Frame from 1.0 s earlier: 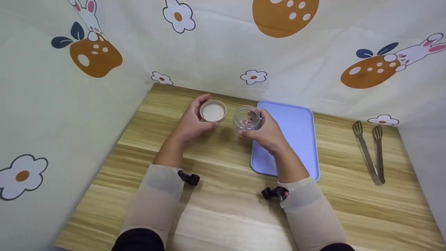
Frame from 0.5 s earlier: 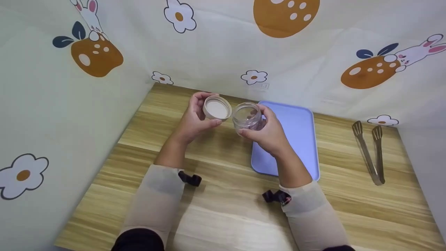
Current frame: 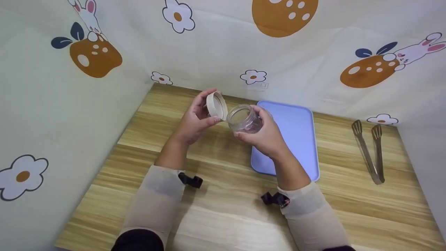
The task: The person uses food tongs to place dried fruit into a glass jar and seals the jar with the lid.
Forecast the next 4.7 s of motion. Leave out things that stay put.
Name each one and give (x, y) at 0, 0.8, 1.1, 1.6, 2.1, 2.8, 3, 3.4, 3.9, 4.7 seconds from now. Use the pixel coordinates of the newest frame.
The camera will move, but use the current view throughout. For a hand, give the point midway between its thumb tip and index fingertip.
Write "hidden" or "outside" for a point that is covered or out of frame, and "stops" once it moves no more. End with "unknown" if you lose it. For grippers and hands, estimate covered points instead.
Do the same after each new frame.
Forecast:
white jar lid: (217, 106) (231, 115) (233, 118) (233, 120) (233, 122) stops
left hand: (215, 107) (234, 114) (235, 116) (235, 118) (235, 122) (236, 122) (234, 125) (237, 117) (236, 126) (236, 122)

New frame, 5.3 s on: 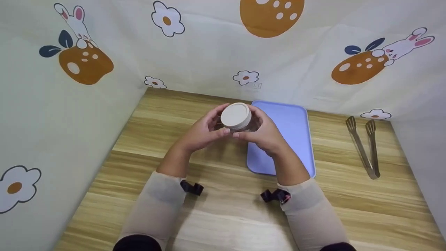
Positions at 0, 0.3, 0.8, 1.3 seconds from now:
white jar lid: (236, 116) (236, 117) (236, 125) (236, 130)
clear glass jar: (240, 125) (238, 128) (236, 137) (236, 140)
left hand: (227, 120) (229, 122) (229, 130) (230, 135)
right hand: (235, 122) (234, 124) (234, 132) (235, 135)

